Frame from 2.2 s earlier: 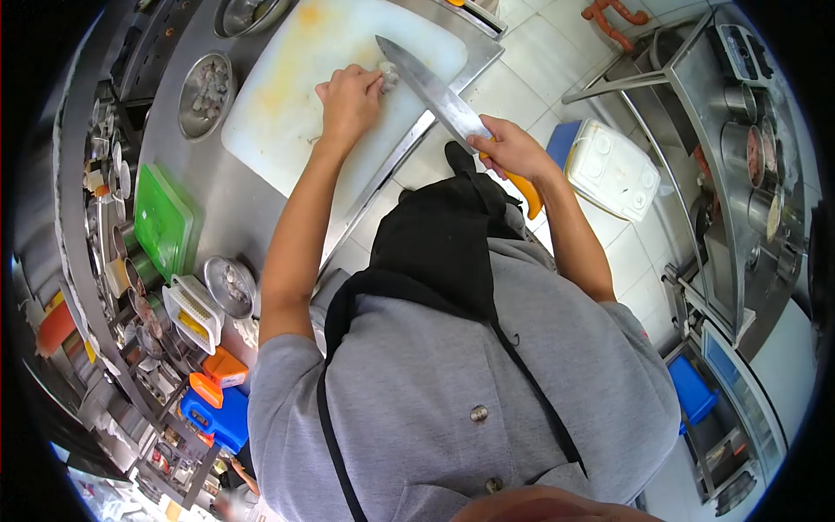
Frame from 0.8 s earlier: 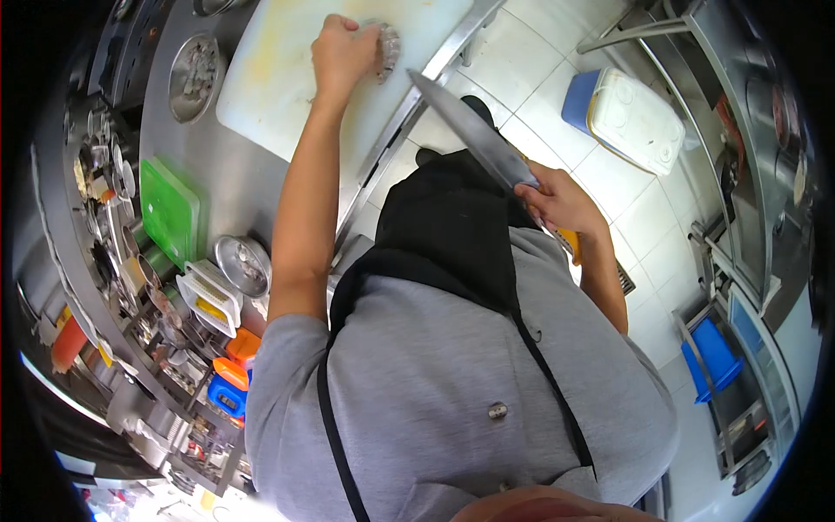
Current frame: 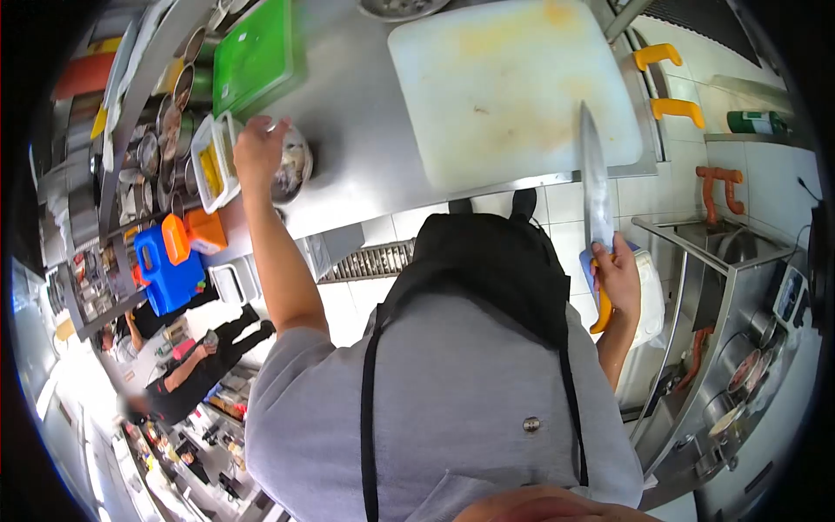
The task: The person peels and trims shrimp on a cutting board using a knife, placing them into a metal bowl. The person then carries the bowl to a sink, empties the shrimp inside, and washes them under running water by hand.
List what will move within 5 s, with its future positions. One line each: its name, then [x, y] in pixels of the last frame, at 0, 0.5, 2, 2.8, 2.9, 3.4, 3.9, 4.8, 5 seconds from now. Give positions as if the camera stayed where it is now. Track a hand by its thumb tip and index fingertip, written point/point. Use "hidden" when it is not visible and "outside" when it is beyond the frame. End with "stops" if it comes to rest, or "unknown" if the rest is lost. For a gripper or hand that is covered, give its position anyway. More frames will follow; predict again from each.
large knife with yellow handle: [598, 211] [597, 243] [603, 208] [563, 256] [557, 261] [530, 275] [574, 267] [604, 253] [610, 241]
raw grey shrimp: hidden hidden [581, 141] [568, 158] [569, 157] [565, 153] [499, 120] hidden hidden
left hand: [286, 122]/[267, 124] outside [581, 137]/[581, 131] [571, 141]/[556, 146] [571, 141]/[557, 146] [569, 138]/[556, 134] [507, 131]/[490, 96] outside outside
right hand: [595, 243]/[595, 248] [590, 281]/[596, 292] [598, 234]/[595, 240] [554, 283]/[552, 291] [549, 289]/[547, 294] [525, 306]/[532, 311] [562, 296]/[562, 301] [592, 284]/[594, 293] [601, 269]/[600, 276]

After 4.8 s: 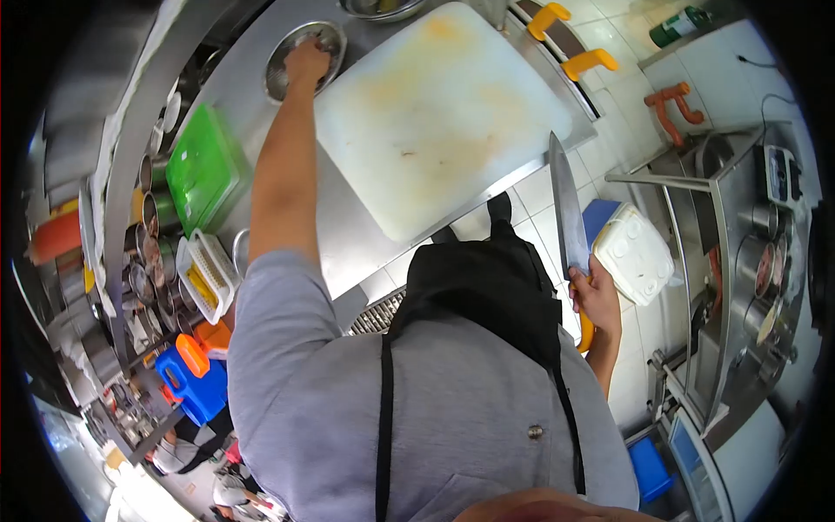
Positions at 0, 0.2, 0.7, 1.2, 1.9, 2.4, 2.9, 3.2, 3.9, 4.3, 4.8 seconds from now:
large knife with yellow handle: [571, 235] [572, 222] [550, 193] [544, 216] [521, 271] [545, 276] [540, 210] [538, 194] [572, 203] [552, 185] [546, 194]
raw grey shrimp: hidden [338, 45] [505, 139] [505, 145] [492, 160] [499, 144] [253, 246] hidden hidden hidden hidden
raw grey shrimp: hidden hidden hidden hidden hidden hidden hidden hidden [299, 63] [497, 129] [501, 126]
left hand: [328, 53]/[317, 47] [338, 45]/[323, 37] [498, 140]/[499, 130] [501, 144]/[496, 143] [492, 145]/[486, 151] [504, 153]/[488, 115] [270, 243]/[249, 241] [273, 127]/[263, 122] [308, 71]/[293, 65] [498, 144]/[481, 131] [488, 130]/[488, 126]
right hand: [570, 269]/[576, 276] [573, 252]/[576, 259] [552, 220]/[556, 227] [546, 240]/[545, 245] [523, 297]/[532, 302] [547, 306]/[547, 309] [549, 245]/[550, 245] [552, 229]/[563, 234] [574, 234]/[579, 241] [556, 215]/[557, 220] [549, 221]/[549, 226]

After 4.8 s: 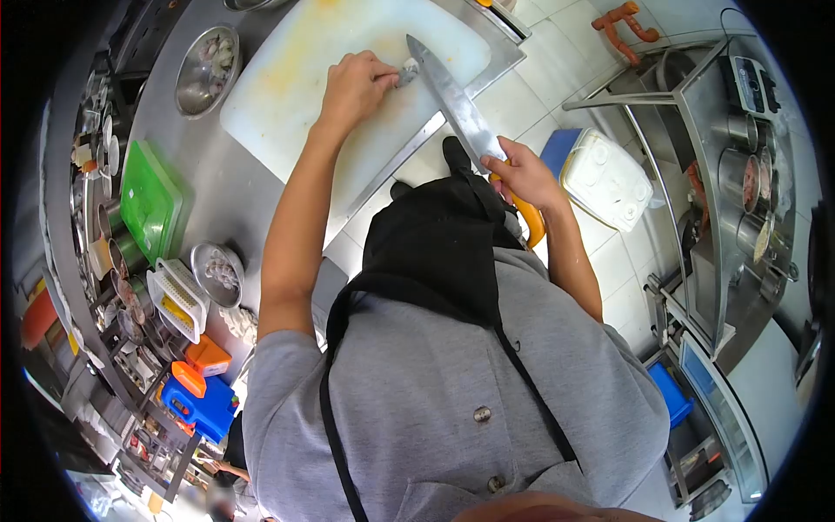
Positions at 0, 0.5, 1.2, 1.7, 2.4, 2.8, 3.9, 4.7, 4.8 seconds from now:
large knife with yellow handle: [474, 130] [470, 174] [468, 218] [474, 152] [482, 111] [473, 76] [438, 104] [420, 138] [419, 151]
raw grey shrimp: [407, 72] [396, 95] [395, 100] [231, 200] hidden hidden hidden hidden hidden
left hand: [394, 79]/[395, 75] [393, 85]/[389, 93] [398, 83]/[371, 66] [246, 199]/[222, 191] [239, 54]/[230, 50] [227, 73]/[218, 64] [276, 114]/[265, 105] [340, 148]/[339, 141] [342, 156]/[339, 147]
right hand: [483, 159]/[485, 164] [479, 201]/[482, 207] [479, 252]/[490, 257] [490, 186]/[492, 186] [505, 141]/[507, 142] [509, 116]/[511, 115] [467, 132]/[470, 126] [449, 165]/[451, 161] [446, 179]/[449, 175]

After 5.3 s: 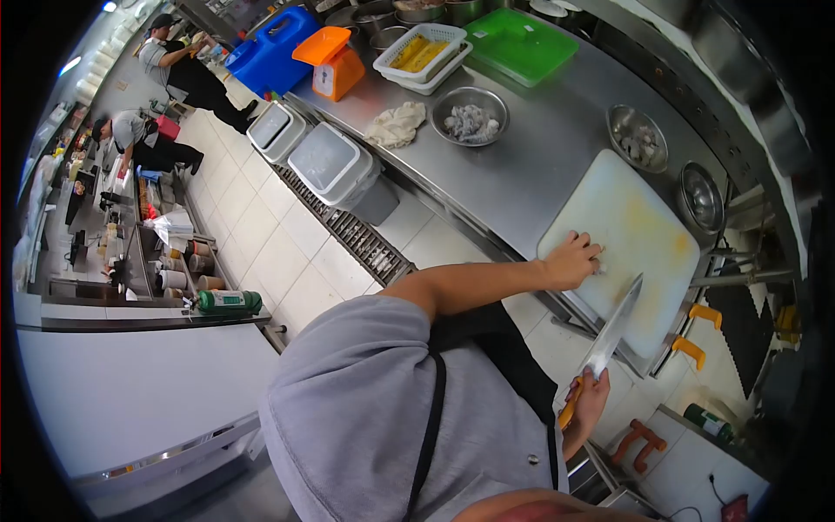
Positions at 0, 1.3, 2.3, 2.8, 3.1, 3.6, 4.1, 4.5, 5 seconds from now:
large knife with yellow handle: [603, 347] [583, 337] [554, 351] [543, 357] [528, 360] [591, 373] [606, 328] [598, 350] [620, 329]
raw grey shrimp: [599, 264] [597, 271] [580, 273] [581, 276] [578, 276] hidden hidden hidden hidden
left hand: [585, 272]/[592, 267] [595, 267]/[596, 262] [589, 262]/[584, 253] [588, 267]/[584, 259] [588, 264]/[584, 256] [585, 270]/[588, 233] [568, 117]/[560, 103] [633, 149]/[633, 145] [632, 234]/[641, 231]
right hand: [587, 367]/[587, 367] [574, 349]/[571, 352] [546, 369]/[543, 375] [532, 383]/[534, 384] [523, 387]/[525, 392] [577, 390]/[575, 391] [591, 349]/[591, 355] [582, 365]/[583, 364] [608, 343]/[607, 343]

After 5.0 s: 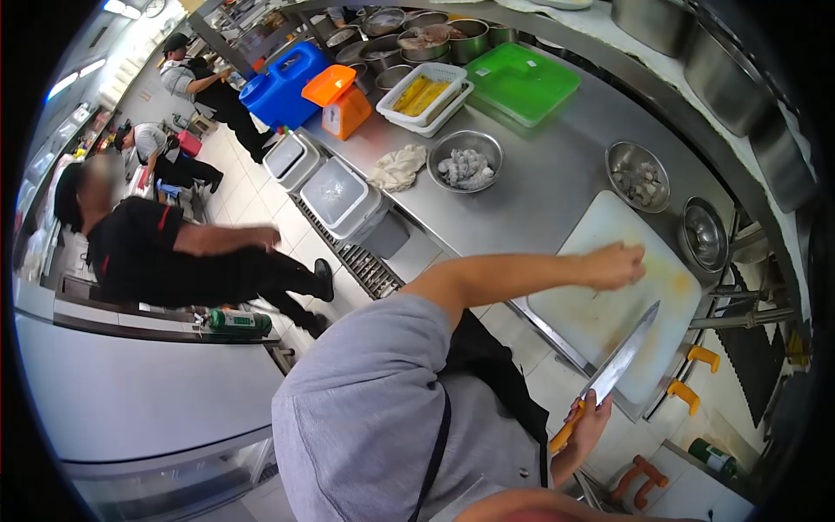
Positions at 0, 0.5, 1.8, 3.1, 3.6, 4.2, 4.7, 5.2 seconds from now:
large knife with yellow handle: [607, 376] [582, 395] [535, 407] [573, 399] [560, 420] [582, 409] [586, 392] [555, 400]
raw grey shrimp: hidden hidden hidden hidden [630, 176] [626, 339] [624, 333] [606, 325]
left hand: [624, 280]/[634, 277] [592, 319]/[592, 314] [585, 314]/[573, 315] [576, 171]/[572, 159] [623, 176]/[622, 164] [622, 336]/[630, 344] [621, 328]/[624, 324] [614, 324]/[608, 318]
right hand: [593, 390]/[593, 389] [568, 408]/[573, 401] [526, 420]/[527, 423] [557, 417]/[558, 425] [536, 433]/[533, 444] [566, 419]/[562, 426] [575, 400]/[570, 401] [541, 412]/[536, 416]

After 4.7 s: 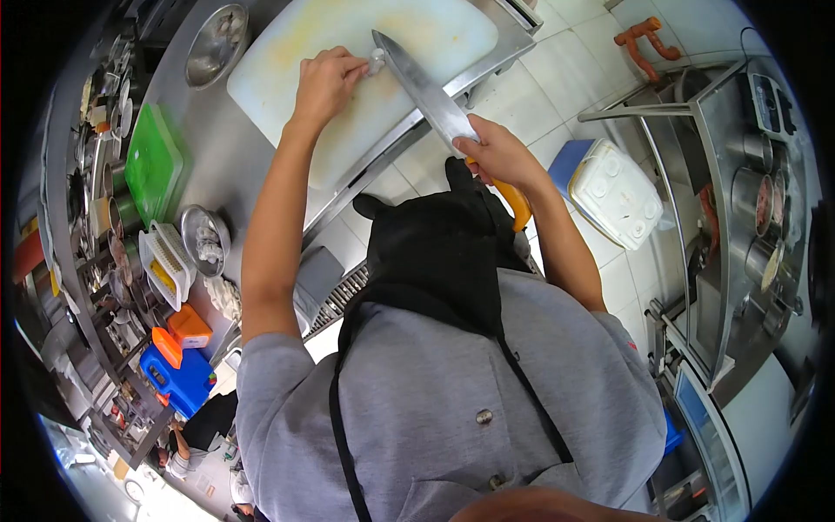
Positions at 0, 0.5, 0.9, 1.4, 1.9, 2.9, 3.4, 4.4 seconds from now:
large knife with yellow handle: [449, 121] [449, 169] [457, 199] [477, 156] [451, 146] [471, 142] [461, 132] [446, 150]
raw grey shrimp: [374, 61] [362, 86] [360, 84] hidden hidden hidden hidden hidden
raw grey shrimp: hidden hidden hidden hidden hidden [262, 8] [383, 80] [359, 94]
left hand: [364, 67]/[363, 62] [360, 77]/[354, 83] [361, 80]/[348, 84] [229, 181]/[199, 176] [208, 64]/[193, 59] [268, 18]/[258, 15] [377, 94]/[374, 81] [352, 89]/[346, 92]
right hand: [456, 140]/[461, 144] [460, 193]/[468, 197] [474, 218]/[478, 212] [483, 182]/[485, 180] [460, 177]/[465, 178] [480, 175]/[487, 178] [467, 153]/[469, 156] [462, 171]/[466, 172]

